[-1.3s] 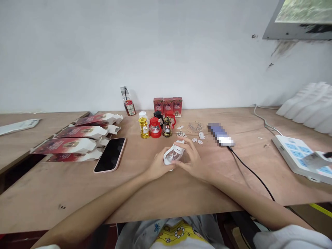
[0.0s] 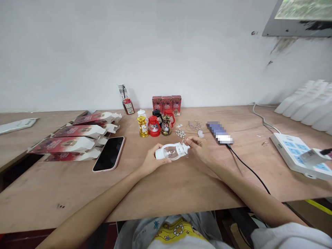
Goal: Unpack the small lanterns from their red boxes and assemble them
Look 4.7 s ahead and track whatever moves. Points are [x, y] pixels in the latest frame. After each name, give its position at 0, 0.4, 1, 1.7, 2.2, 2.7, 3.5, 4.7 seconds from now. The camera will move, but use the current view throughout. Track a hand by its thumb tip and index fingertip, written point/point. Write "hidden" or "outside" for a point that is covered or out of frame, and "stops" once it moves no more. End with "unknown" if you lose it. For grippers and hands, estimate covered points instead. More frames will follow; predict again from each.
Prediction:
white lantern: [172, 151] [155, 137] [152, 139] [152, 143] [159, 152] [154, 146] [157, 148] [160, 151]
left hand: [173, 160]/[165, 152] [154, 140]/[147, 139] [154, 140]/[146, 134] [158, 148]/[154, 139] [157, 153]/[163, 147] [150, 152]/[156, 142] [155, 152]/[160, 144] [159, 154]/[165, 144]
right hand: [185, 140]/[186, 147] [196, 125]/[195, 128] [193, 128]/[191, 127] [174, 135]/[174, 134] [165, 153]/[165, 152] [176, 138]/[175, 139] [165, 155]/[162, 152] [168, 155]/[166, 159]

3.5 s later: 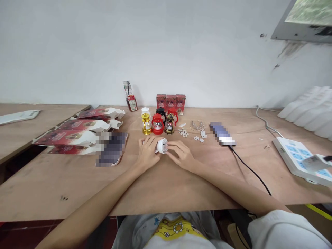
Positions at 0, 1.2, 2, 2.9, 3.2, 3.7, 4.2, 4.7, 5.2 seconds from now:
white lantern: [161, 146] [164, 149] [164, 146] [171, 141] [173, 145] [173, 146] [173, 147] [173, 142] [176, 144]
left hand: [159, 149]/[163, 142] [163, 152]/[168, 142] [166, 148]/[163, 137] [160, 138]/[161, 146] [165, 143]/[164, 149] [164, 145]/[166, 148] [162, 145]/[165, 148] [166, 142]/[166, 144] [171, 148]/[172, 148]
right hand: [169, 153]/[165, 150] [171, 153]/[170, 157] [195, 138]/[192, 138] [179, 140]/[177, 141] [180, 139]/[178, 143] [180, 139]/[180, 144] [180, 139]/[180, 145] [182, 139]/[182, 140] [180, 141]/[175, 141]

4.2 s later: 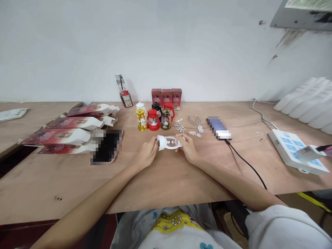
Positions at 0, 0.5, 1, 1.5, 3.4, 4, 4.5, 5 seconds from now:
white lantern: [169, 142] [169, 138] [172, 140] [171, 140] [202, 121] [143, 127] stops
left hand: [158, 141]/[161, 144] [162, 139]/[162, 140] [167, 144]/[168, 144] [164, 145]/[169, 144] [183, 129]/[187, 125] [180, 158]/[185, 150] [179, 157]/[185, 150] [180, 157]/[186, 147]
right hand: [176, 135]/[176, 140] [177, 134]/[178, 135] [176, 136]/[170, 136] [171, 140]/[169, 138] [201, 119]/[203, 115] [134, 134]/[145, 122] [149, 124]/[149, 118] [179, 101]/[178, 90]

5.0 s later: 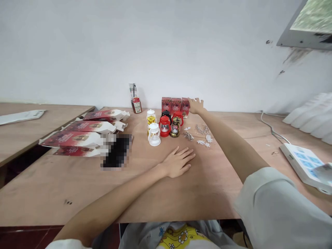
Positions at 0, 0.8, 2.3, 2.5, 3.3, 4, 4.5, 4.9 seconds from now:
red lantern box: [185, 107] [197, 117] [187, 146] [186, 146] [188, 145] [185, 143] [193, 143] [190, 146]
left hand: [190, 166]/[195, 156] [178, 153]/[183, 143] [177, 146]/[171, 139] [176, 147]/[171, 139] [166, 144]/[165, 140] [169, 142]/[166, 140] [175, 156]/[180, 159] [180, 155]/[177, 144]
right hand: [188, 109]/[187, 99] [194, 118]/[213, 100] unknown

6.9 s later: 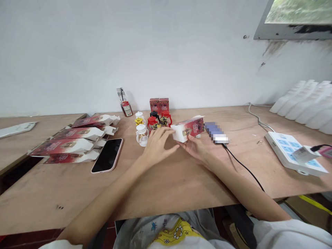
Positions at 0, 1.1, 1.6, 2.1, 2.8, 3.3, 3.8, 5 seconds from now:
red lantern box: [189, 129] [184, 131] [183, 130] [193, 124] [187, 129] [189, 128] [191, 128] [39, 198]
left hand: [176, 145]/[175, 133] [174, 153]/[167, 158] [174, 157]/[177, 152] [174, 159]/[179, 149] [172, 158]/[174, 153] [167, 156]/[173, 150] [170, 159]/[178, 152] [23, 214]/[34, 196]
right hand: [186, 135]/[183, 131] [182, 139]/[183, 135] [190, 132]/[179, 132] [201, 126]/[191, 124] [192, 132]/[186, 129] [192, 130]/[188, 129] [193, 130]/[187, 128] [166, 157]/[163, 165]

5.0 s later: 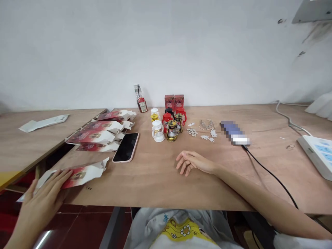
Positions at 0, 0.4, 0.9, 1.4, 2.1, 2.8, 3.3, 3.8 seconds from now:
red lantern box: [75, 176] [89, 162] [89, 159] stops
bronze lantern: [172, 131] [172, 131] [172, 131] [174, 127] [182, 145] [187, 140] [178, 153] [179, 150]
left hand: [63, 188]/[71, 175] [81, 166]/[84, 152] [153, 163]/[159, 153] [173, 133]/[176, 128] [173, 144]/[176, 142] [168, 137]/[166, 146] [173, 139]/[168, 147] [166, 135]/[162, 144]
right hand: [180, 153]/[177, 161] [180, 154]/[177, 161] [182, 150]/[183, 150] [183, 152]/[186, 146] [185, 149]/[184, 145] [186, 146]/[191, 139] [183, 160]/[181, 150] [182, 153]/[182, 148]

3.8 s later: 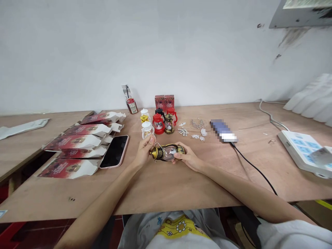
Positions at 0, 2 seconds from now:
bronze lantern: [169, 152] [211, 114]
left hand: [155, 137]/[153, 146] [200, 120]/[202, 115]
right hand: [173, 155]/[173, 149] [214, 120]/[213, 122]

